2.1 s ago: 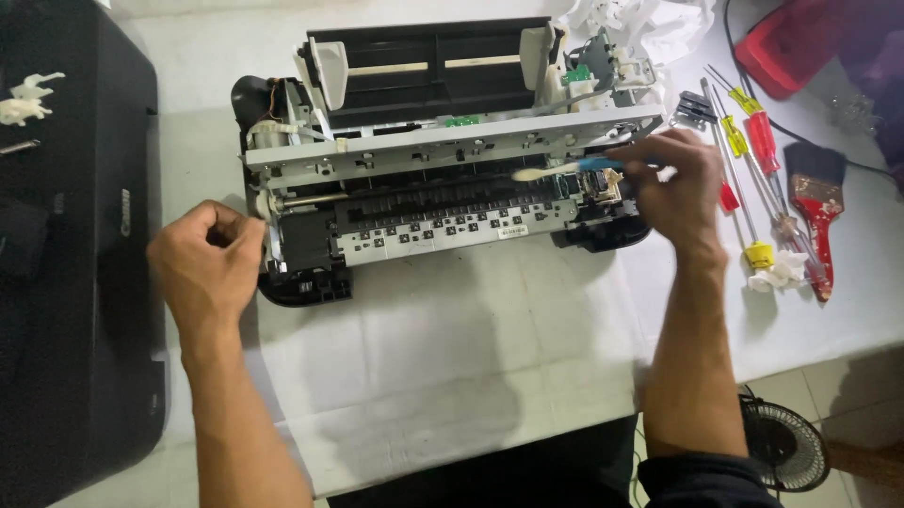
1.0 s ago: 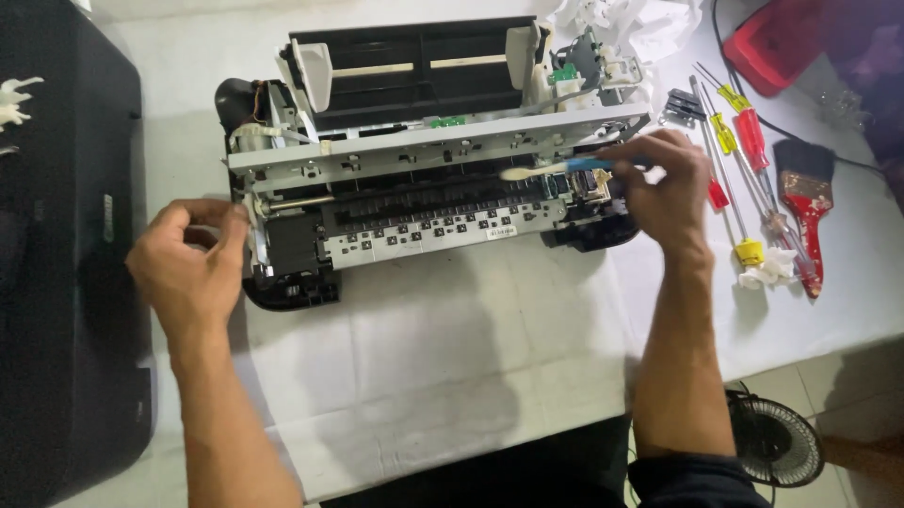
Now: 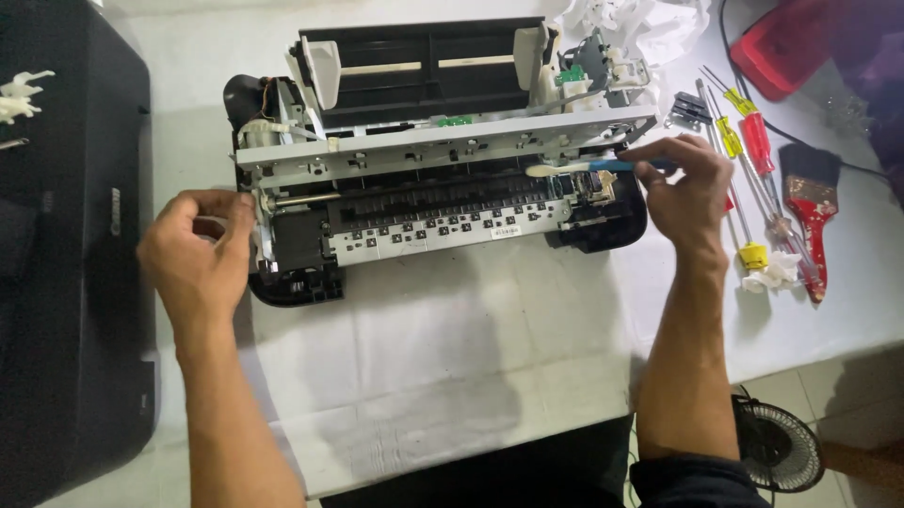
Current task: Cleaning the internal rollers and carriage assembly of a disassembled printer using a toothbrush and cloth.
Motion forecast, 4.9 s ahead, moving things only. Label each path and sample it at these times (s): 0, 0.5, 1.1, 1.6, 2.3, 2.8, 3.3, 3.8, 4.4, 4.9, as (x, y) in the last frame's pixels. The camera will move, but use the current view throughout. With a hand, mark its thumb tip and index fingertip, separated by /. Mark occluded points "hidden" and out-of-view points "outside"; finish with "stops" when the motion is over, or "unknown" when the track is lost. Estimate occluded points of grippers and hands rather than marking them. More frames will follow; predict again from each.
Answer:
blue and white toothbrush: (597, 167) (586, 165) (548, 170) (568, 168) (579, 167) (529, 170) (485, 178) (499, 174) (475, 175) (516, 169)
right hand: (633, 164)/(626, 150) (627, 162)/(620, 149) (596, 169)/(582, 156) (612, 163)/(601, 152) (620, 164)/(611, 151) (569, 168)/(558, 155) (537, 175)/(523, 165) (544, 171)/(526, 165) (535, 169)/(513, 170) (558, 160)/(535, 162)

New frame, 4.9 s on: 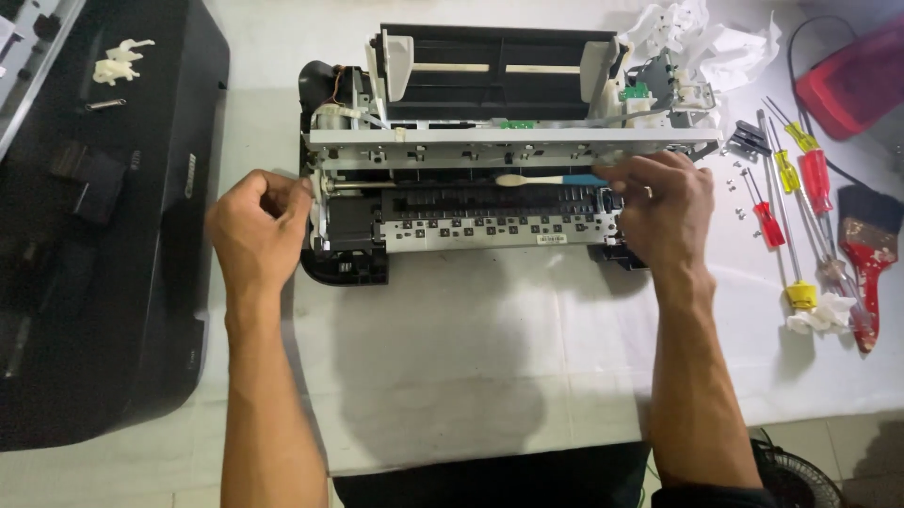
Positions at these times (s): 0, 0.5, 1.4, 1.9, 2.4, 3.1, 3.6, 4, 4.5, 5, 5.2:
blue and white toothbrush: (569, 179) (543, 187) (535, 194) (511, 201) (510, 200) (489, 189) (472, 169) (466, 174) (463, 191) (485, 166) (441, 170)
right hand: (612, 175)/(590, 174) (591, 198)/(572, 193) (583, 205)/(566, 205) (569, 201)/(548, 202) (558, 197)/(541, 198) (541, 194)/(524, 196) (534, 179)/(503, 182) (529, 179)/(500, 183) (525, 184)/(498, 190) (536, 174)/(510, 177) (506, 184)/(471, 185)

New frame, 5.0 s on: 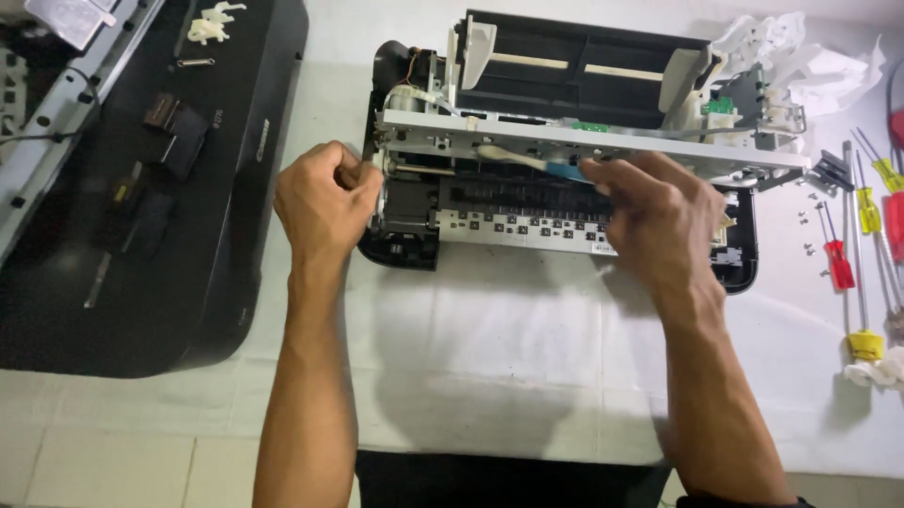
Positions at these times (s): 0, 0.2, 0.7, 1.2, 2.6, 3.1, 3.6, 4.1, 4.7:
blue and white toothbrush: (554, 168) (508, 167) (499, 167) (522, 184) (460, 157) (507, 163) (500, 174) (645, 184) (718, 201)
left hand: (365, 168)/(357, 182) (368, 162)/(361, 171) (367, 161)/(361, 175) (370, 154)/(358, 168) (362, 166)/(360, 174) (362, 167)/(357, 178) (364, 174)/(355, 185) (370, 154)/(362, 164) (367, 160)/(360, 167)
right hand: (606, 184)/(579, 183) (573, 189)/(537, 186) (568, 193)/(533, 184) (592, 183)/(560, 182) (533, 186)/(486, 172) (569, 184)/(528, 173) (566, 213)/(520, 191) (713, 211)/(681, 192) (783, 223)/(763, 200)

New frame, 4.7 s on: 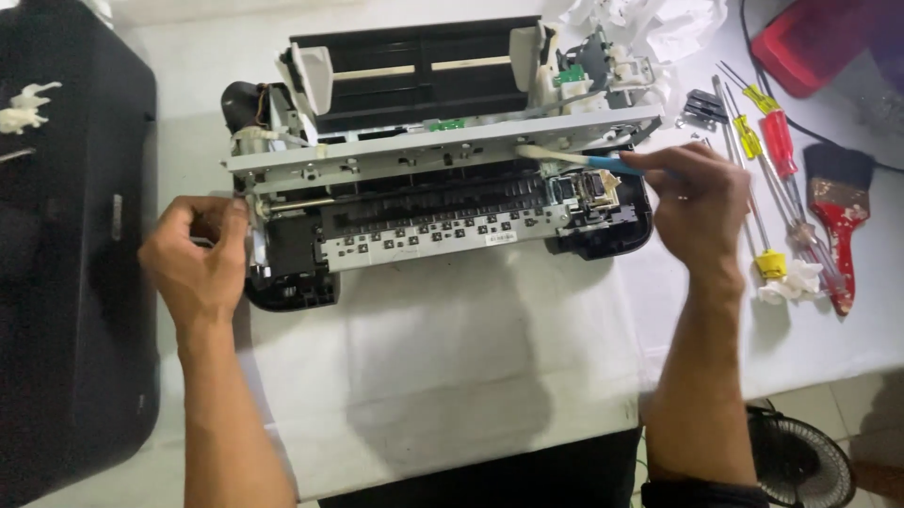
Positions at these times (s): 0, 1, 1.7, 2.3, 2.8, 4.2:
blue and white toothbrush: (593, 161) (664, 164) (670, 168) (693, 167) (648, 184) (639, 189)
right hand: (656, 168)/(630, 151) (706, 175)/(698, 160) (715, 179)/(710, 164) (739, 186)/(732, 163) (697, 193)/(692, 173) (688, 187)/(677, 175)

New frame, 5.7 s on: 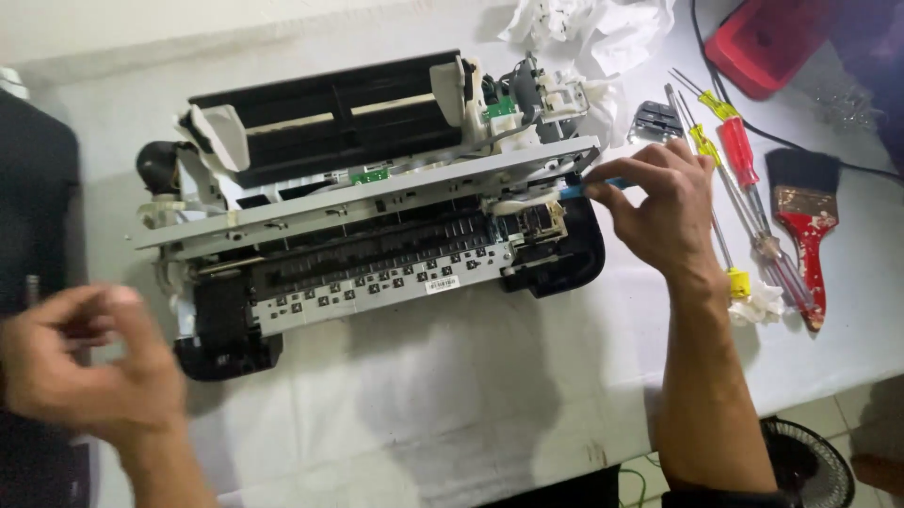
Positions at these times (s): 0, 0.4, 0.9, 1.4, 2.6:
blue and white toothbrush: (573, 192) (554, 201) (554, 196) (577, 194) (553, 202)
left hand: (127, 284)/(113, 291) (427, 253)/(424, 236) (423, 268)/(417, 247) (427, 269)/(419, 248) (152, 285)/(146, 273)
right hand: (584, 185)/(594, 175) (575, 196)/(575, 190) (582, 194)/(585, 188) (587, 191)/(597, 186) (575, 199)/(571, 199)

